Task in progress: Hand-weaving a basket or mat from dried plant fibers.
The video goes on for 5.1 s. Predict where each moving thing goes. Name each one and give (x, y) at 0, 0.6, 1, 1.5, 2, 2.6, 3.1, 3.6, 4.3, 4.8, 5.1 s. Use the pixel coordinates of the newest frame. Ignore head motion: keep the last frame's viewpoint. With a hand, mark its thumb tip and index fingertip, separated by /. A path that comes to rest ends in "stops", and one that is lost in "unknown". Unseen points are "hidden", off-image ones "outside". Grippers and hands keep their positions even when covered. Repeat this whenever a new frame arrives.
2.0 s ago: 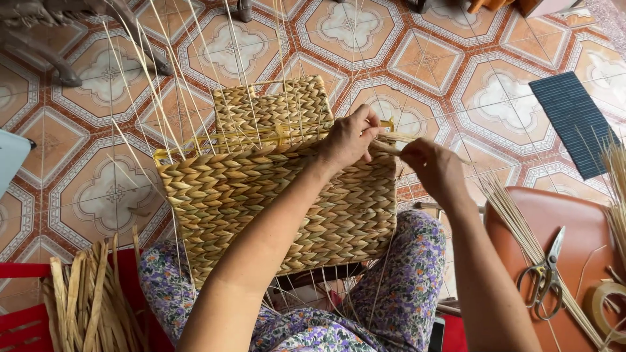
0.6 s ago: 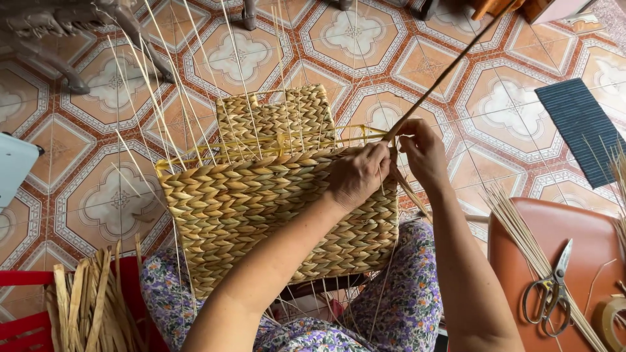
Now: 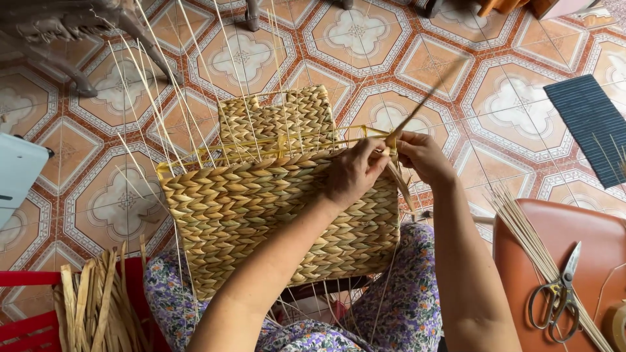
long dried fiber strand: (425, 98) (367, 151) (411, 138) (424, 126) (480, 88) (344, 147) (450, 198) (502, 104) (499, 91) (503, 86) (502, 98)
left hand: (388, 155)/(380, 146) (376, 151)/(372, 136) (355, 148)/(349, 128) (366, 161)/(369, 153) (408, 137)/(401, 128) (394, 138)/(394, 136) (377, 151)/(382, 139) (377, 155)/(378, 144) (381, 146)/(377, 145) (382, 148)/(378, 143) (386, 141)/(378, 141)
right hand: (396, 141)/(388, 143) (409, 135)/(400, 132) (424, 125)/(416, 119) (448, 108)/(440, 111) (455, 111)/(441, 109) (403, 143)/(402, 137) (406, 142)/(397, 140) (398, 147)/(391, 145) stops

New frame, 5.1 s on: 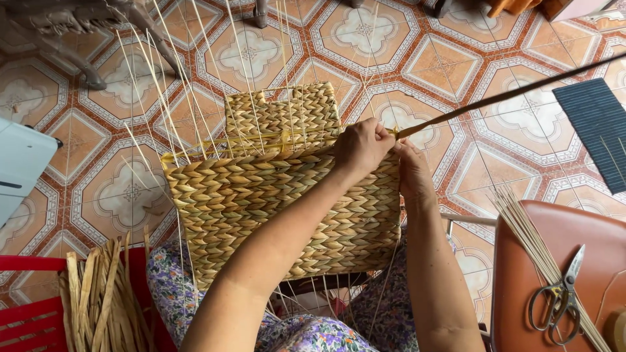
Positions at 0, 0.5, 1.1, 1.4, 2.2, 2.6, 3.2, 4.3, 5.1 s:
long dried fiber strand: (509, 95) (481, 136) (483, 142) (484, 148) (373, 163) (373, 99) (343, 67) (367, 149) (344, 86)
left hand: (389, 136)/(381, 137) (391, 140)/(385, 143) (393, 146)/(382, 142) (381, 140)/(369, 139) (340, 187)/(339, 187) (377, 137)/(378, 155) (385, 184)/(370, 179) (367, 166)/(369, 143) (378, 121)/(375, 123)
right hand: (397, 144)/(390, 138) (396, 145)/(392, 134) (402, 145)/(402, 134) (410, 138)/(405, 137) (402, 141)/(399, 133) (394, 136)/(394, 132) (393, 131)/(397, 127) (408, 121)/(405, 118) (387, 129)/(386, 127)

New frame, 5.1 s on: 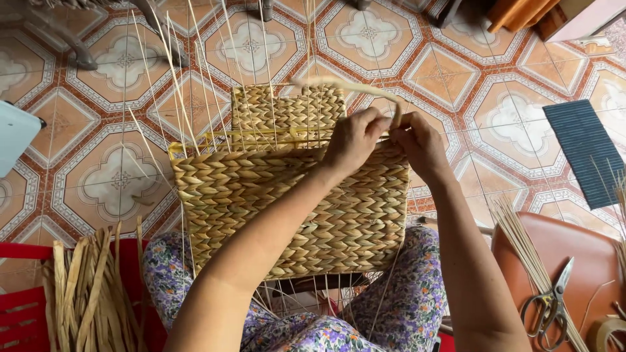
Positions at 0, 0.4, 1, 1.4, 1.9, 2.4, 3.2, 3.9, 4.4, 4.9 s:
long dried fiber strand: (357, 88) (359, 140) (358, 144) (338, 83) (351, 178) (356, 143) (353, 124) (306, 149) (333, 125) (328, 132)
left hand: (389, 125)/(385, 126) (351, 143)/(349, 131) (346, 152)/(348, 148) (370, 138)/(364, 135) (359, 149)/(363, 134) (345, 157)/(352, 143) (358, 152)/(356, 151) (329, 159)/(340, 146) (343, 147)/(332, 140) (345, 153)/(349, 145)
right hand: (395, 133)/(394, 131) (391, 136)/(389, 134) (391, 140)/(386, 134) (382, 134)/(386, 131) (372, 138)/(376, 139) (383, 130)/(383, 127) (368, 136)/(368, 133) (366, 133)/(368, 130) (350, 139)/(352, 135) (348, 136)/(349, 132)

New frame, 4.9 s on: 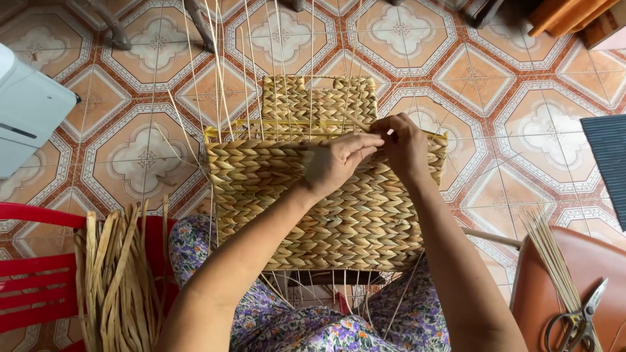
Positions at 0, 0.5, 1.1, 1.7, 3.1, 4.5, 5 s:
woven fiber basket: (324, 189) (323, 190) (324, 187) (342, 169) (323, 190) (325, 190) (327, 193)
long dried fiber strand: (357, 127) (351, 159) (339, 164) (339, 164) (339, 164) (376, 142) (349, 150)
flat tan fiber strand: hidden hidden hidden (96, 252) (253, 197) (257, 177) (245, 178)
left hand: (374, 149)/(378, 141) (336, 147)/(338, 141) (190, 189)/(190, 177) (122, 263)/(119, 258) (327, 194)/(331, 176) (372, 159)/(368, 140) (348, 138)/(341, 134)
right hand: (375, 132)/(377, 129) (376, 134)/(380, 133) (428, 173)/(426, 170) (451, 202)/(445, 195) (349, 187)/(346, 183) (383, 123)/(385, 123) (359, 144)/(360, 135)

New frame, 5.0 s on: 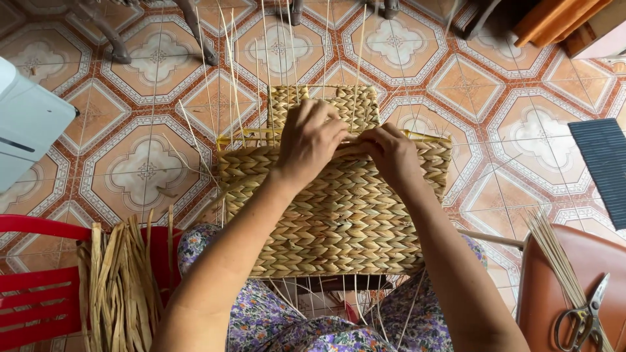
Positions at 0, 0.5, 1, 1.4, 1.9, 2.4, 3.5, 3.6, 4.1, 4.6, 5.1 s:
long dried fiber strand: (350, 151) (361, 111) (342, 147) (347, 143) (348, 145) (352, 144) (328, 182) (343, 154) (341, 141) (327, 129) (344, 138)
flat tan fiber strand: (249, 181) (255, 197) (255, 205) (251, 179) (251, 185) (249, 92) (234, 202) (235, 201) (232, 202) (284, 218) (276, 217)
left hand: (350, 139)/(342, 136) (364, 146)/(361, 143) (323, 148)/(331, 134) (340, 152)/(346, 141) (350, 141)/(339, 133) (334, 120)/(334, 117) (323, 154)/(315, 150) (335, 159)/(324, 144) (332, 146)/(332, 141) (340, 165)/(338, 164) (342, 141)/(342, 123)
right hand: (361, 144)/(362, 136) (371, 134)/(372, 131) (365, 134)/(366, 132) (376, 130)/(376, 127) (355, 137)/(360, 133) (361, 132)/(365, 126) (355, 135)/(360, 129) (356, 135)/(361, 129) (340, 142)/(342, 138) (345, 144)/(347, 138) (355, 151)/(351, 140)

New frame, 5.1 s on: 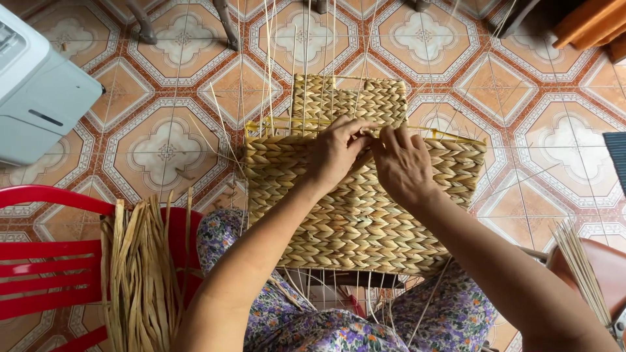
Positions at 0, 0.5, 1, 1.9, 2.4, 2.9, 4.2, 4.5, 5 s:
flat tan fiber strand: (293, 210) (304, 200) (299, 201) (300, 200) (300, 200) (296, 204) (296, 204) (296, 204) (341, 175)
left hand: (366, 139)/(368, 121) (376, 148)/(369, 142) (375, 151)/(369, 142) (375, 147)/(370, 141) (359, 147)/(355, 141) (355, 146)/(347, 142) (346, 138)/(343, 148) (343, 146)/(339, 152) (356, 146)/(347, 137)
right hand: (379, 151)/(376, 140) (375, 127)/(376, 129) (378, 138)/(375, 146) (377, 137)/(371, 142) (378, 136)/(374, 135) (367, 133)/(361, 131) (369, 132)/(364, 127) (391, 107)/(390, 103) (380, 148)/(392, 121)

